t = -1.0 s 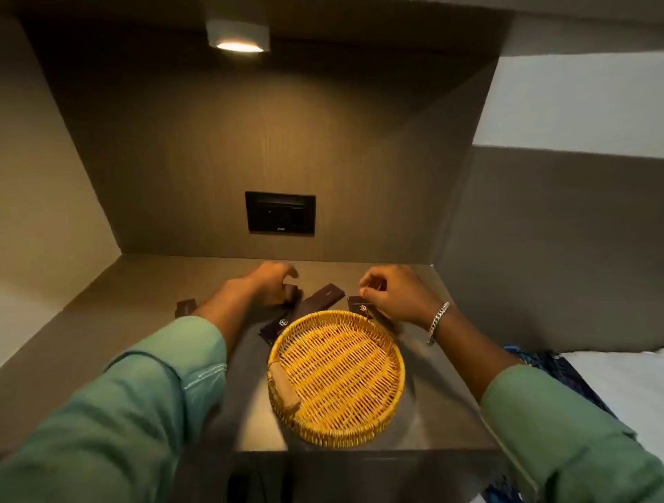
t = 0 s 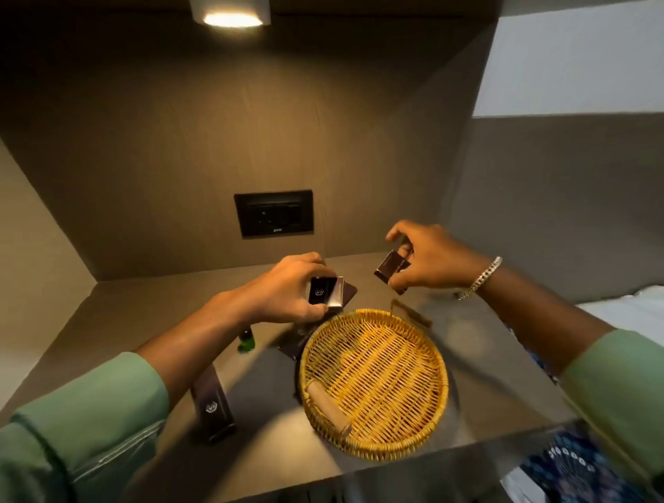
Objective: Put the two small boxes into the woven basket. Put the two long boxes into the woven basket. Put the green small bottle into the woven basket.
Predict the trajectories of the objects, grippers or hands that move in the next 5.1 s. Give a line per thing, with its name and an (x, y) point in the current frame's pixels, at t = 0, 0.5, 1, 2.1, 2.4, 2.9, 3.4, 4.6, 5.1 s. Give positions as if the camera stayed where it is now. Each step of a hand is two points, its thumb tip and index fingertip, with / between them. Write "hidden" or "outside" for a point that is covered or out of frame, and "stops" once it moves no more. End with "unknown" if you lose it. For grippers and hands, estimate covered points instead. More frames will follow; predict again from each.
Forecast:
small square brown box: (325, 291) (375, 368) (368, 368) stops
small square brown box: (392, 269) (410, 389) (415, 403) stops
long brown box: (210, 399) (210, 399) (210, 399) (337, 364) (353, 385) (348, 393) (335, 395) stops
long brown box: (311, 322) (311, 322) (311, 322) (341, 266) (375, 311) (372, 331) (379, 338) stops
small green bottle with black cap: (246, 338) (246, 338) (246, 338) (246, 338) (246, 338) (246, 338) (246, 338) (349, 349) (344, 342)
left hand: (332, 308)/(339, 273) (371, 383)/(389, 356) (272, 290)/(266, 276) (320, 318)/(274, 294) (337, 335)/(286, 313) (331, 348)/(282, 328) (365, 426)/(355, 410) (359, 431)/(343, 411) (323, 413)/(318, 396)
right hand: (390, 288)/(387, 241) (407, 421)/(394, 343) (385, 332)/(377, 291) (348, 283)/(349, 266) (372, 328)/(374, 300) (376, 352)/(369, 315) (252, 325)/(248, 303) (348, 354)/(333, 337) (394, 310)/(397, 308)

